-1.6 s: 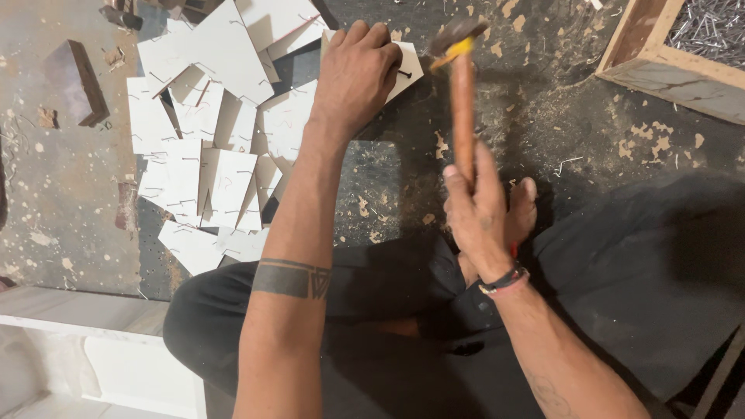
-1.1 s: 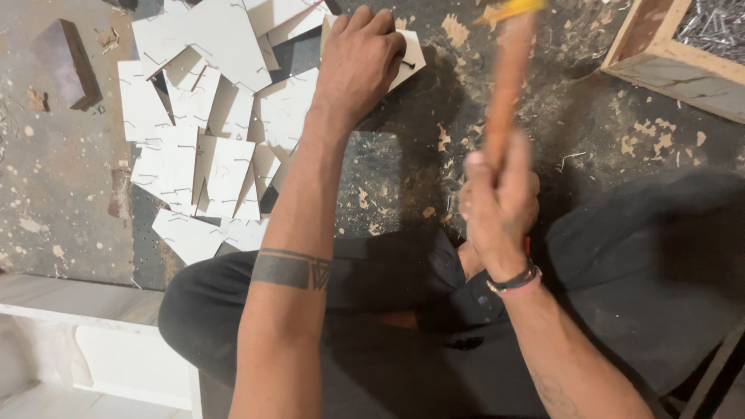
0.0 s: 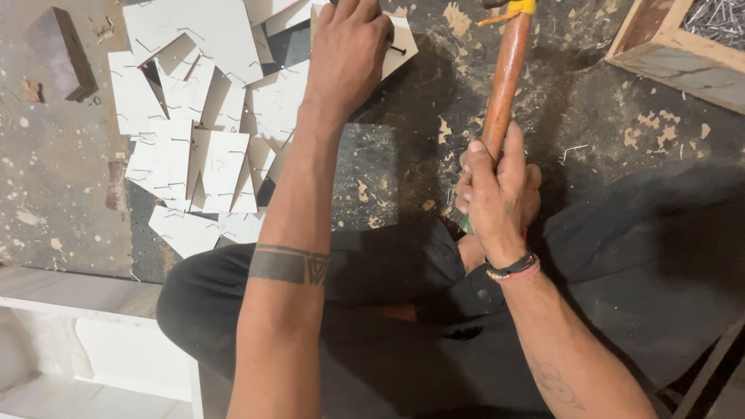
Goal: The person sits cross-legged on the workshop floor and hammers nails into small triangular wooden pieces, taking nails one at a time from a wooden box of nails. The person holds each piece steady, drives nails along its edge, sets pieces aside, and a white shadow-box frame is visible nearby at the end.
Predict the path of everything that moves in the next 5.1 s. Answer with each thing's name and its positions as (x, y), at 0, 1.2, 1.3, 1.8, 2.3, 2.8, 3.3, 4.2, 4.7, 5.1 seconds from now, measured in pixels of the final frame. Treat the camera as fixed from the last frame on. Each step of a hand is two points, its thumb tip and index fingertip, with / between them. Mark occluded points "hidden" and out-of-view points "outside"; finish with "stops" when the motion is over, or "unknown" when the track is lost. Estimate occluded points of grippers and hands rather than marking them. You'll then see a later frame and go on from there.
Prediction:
wooden-handled hammer with yellow tape: (502, 91) (518, 94) (519, 93) (482, 90) (431, 100) (500, 83) (431, 102) (468, 98) (463, 100) (455, 110)
tapered white wooden panel assembly: (387, 49) (379, 48) (381, 48) (378, 47) (377, 51) (379, 50) (371, 51) (372, 74) (382, 105) (382, 105)
black screw: (398, 49) (388, 46) (389, 46) (383, 45) (382, 46) (389, 45) (379, 47) (376, 36) (389, 67) (391, 68)
left hand: (387, 38)/(384, 33) (371, 34)/(372, 33) (370, 35)/(373, 34) (367, 34)/(367, 30) (366, 33)/(368, 30) (371, 33)/(370, 31) (361, 34)/(363, 32) (361, 32)/(355, 30) (374, 55)/(370, 56) (375, 56)/(372, 58)
right hand: (473, 144)/(481, 132) (476, 141)/(492, 115) (451, 142)/(475, 107) (459, 141)/(471, 114) (440, 137)/(459, 107) (466, 138)/(489, 102) (432, 149)/(447, 116) (451, 137)/(453, 124) (444, 145)/(447, 129) (439, 157)/(444, 134)

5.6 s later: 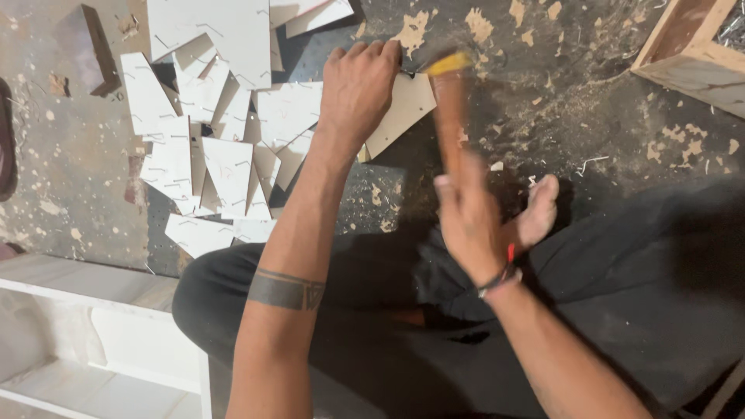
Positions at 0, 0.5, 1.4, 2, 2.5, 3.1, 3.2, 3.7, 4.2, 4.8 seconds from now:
wooden-handled hammer with yellow tape: (454, 134) (486, 120) (462, 126) (463, 131) (418, 126) (437, 128) (439, 150) (458, 175) (444, 192) (441, 200)
tapered white wooden panel assembly: (396, 111) (394, 113) (392, 132) (350, 153) (353, 151) (404, 154) (407, 176) (401, 205) (404, 204) (410, 203)
black screw: (407, 73) (402, 75) (386, 83) (319, 125) (316, 121) (377, 137) (383, 158) (371, 184) (375, 178) (379, 178)
left hand: (389, 61)/(387, 61) (378, 64)/(382, 63) (370, 79)/(371, 76) (305, 136)/(300, 123) (305, 128)/(301, 123) (362, 141)/(364, 135) (367, 159)/(373, 152) (357, 190)/(362, 183) (359, 182)/(363, 178) (355, 177)/(364, 176)
right hand: (450, 171)/(470, 149) (464, 169)/(468, 150) (448, 174)/(460, 144) (450, 179)/(458, 150) (402, 176)/(417, 145) (443, 180)/(449, 132) (451, 202)/(453, 154) (465, 224)/(465, 187) (454, 238)/(452, 203) (464, 242)/(462, 199)

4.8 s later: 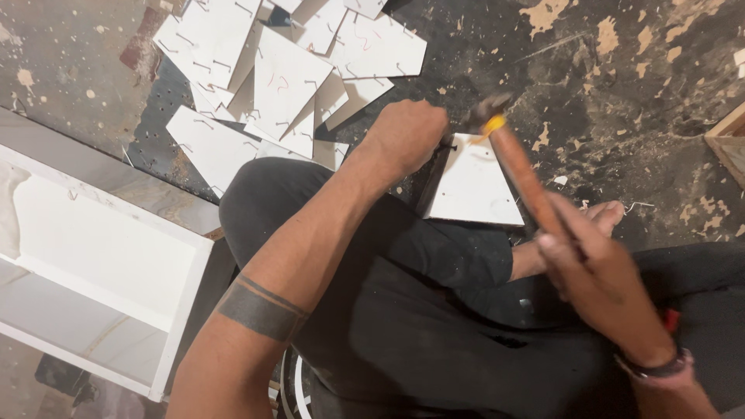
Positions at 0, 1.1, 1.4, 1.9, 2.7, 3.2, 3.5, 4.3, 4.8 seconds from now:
wooden-handled hammer with yellow tape: (530, 190) (584, 179) (550, 193) (553, 192) (543, 231) (538, 235) (536, 238) (535, 239) (571, 240)
black screw: (449, 147) (451, 149) (451, 150) (452, 154) (439, 195) stops
left hand: (425, 137)/(432, 139) (430, 141)/(432, 143) (432, 143)/(428, 144) (432, 147)/(430, 148) (414, 185)/(427, 185) stops
right hand: (547, 237)/(547, 196) (583, 239)/(577, 196) (566, 234)/(563, 190) (561, 245)/(553, 205) (552, 289)/(546, 245) (547, 293)/(542, 248) (545, 295)/(539, 249) (546, 297)/(540, 252) (577, 307)/(572, 252)

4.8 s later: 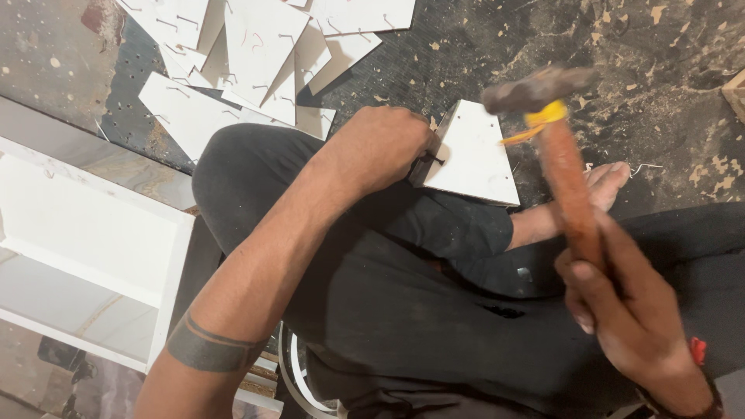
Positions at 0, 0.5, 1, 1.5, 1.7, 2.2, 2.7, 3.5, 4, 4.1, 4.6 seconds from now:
wooden-handled hammer with yellow tape: (573, 200) (539, 204) (545, 200) (661, 230) (536, 203) (587, 191) (629, 221) (561, 200) (543, 204) (597, 195) (570, 192)
right hand: (577, 269)/(574, 213) (552, 270)/(545, 221) (560, 270)/(556, 216) (593, 274)/(598, 218) (558, 274)/(562, 231) (598, 265)/(592, 208) (583, 271)/(588, 231) (579, 273)/(575, 220) (565, 269)/(567, 224) (588, 266)/(591, 214) (575, 259)/(572, 211)

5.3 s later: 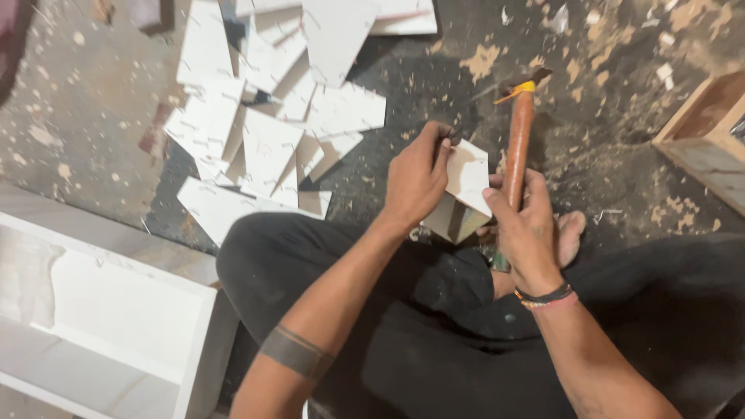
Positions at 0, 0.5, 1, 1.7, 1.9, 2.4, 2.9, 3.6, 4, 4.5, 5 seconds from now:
wooden-handled hammer with yellow tape: (516, 157) (514, 148) (487, 152) (465, 138) (465, 138) (465, 138) (465, 138) (477, 153) (597, 122) (646, 101) (641, 111)
tapered white wooden panel assembly: (461, 189) (469, 136) (467, 125) (475, 122) (461, 122) (454, 109) (402, 86) (439, 96) (457, 94) (467, 119) (466, 117)
wooden box of nails: (712, 140) (712, 140) (712, 140) (680, 151) (647, 140) (532, 117) (563, 117) (563, 117) (563, 117) (563, 117) (546, 114)
black screw: (449, 147) (454, 82) (460, 99) (467, 120) (450, 118) (436, 106) (378, 89) (409, 92) (433, 97) (469, 118) (466, 115)
left hand: (448, 139)/(449, 134) (456, 88)/(458, 76) (454, 88)/(461, 79) (457, 129)/(456, 121) (443, 128)/(445, 120) (427, 118)/(430, 112) (377, 103)/(383, 97) (405, 104)/(411, 98) (424, 104)/(431, 100) (459, 122)/(461, 115) (456, 122)/(456, 113)
right hand: (490, 197)/(507, 173) (493, 172)/(509, 151) (482, 167)/(488, 165) outside (721, 112)/(741, 113) (580, 98)/(600, 103) (436, 187)/(451, 157) (477, 189)/(502, 161) (587, 187)/(614, 137) (602, 119)/(648, 94) (571, 120)/(592, 112)

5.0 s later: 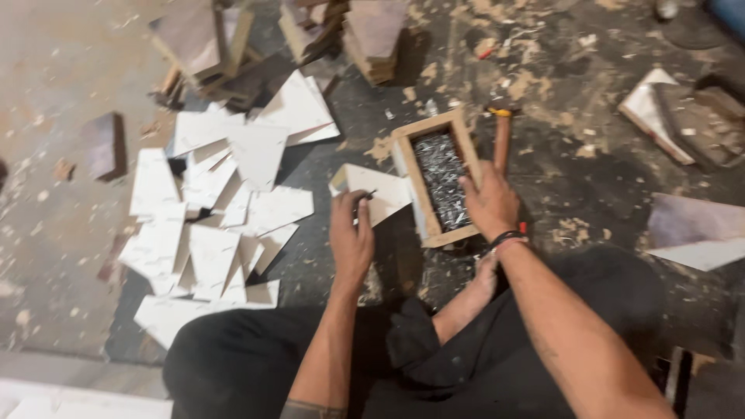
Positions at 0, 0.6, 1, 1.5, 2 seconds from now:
black screw: (370, 193) (396, 204) (403, 206) (406, 204) hidden
left hand: (363, 200)/(363, 193) (384, 214)/(386, 200) (393, 214)/(396, 202) (393, 214)/(393, 202) (398, 211)/(393, 194)
right hand: (463, 178)/(478, 168) (404, 217)/(403, 193) (404, 210)/(403, 202) (401, 209)/(403, 200) (416, 202)/(418, 197)

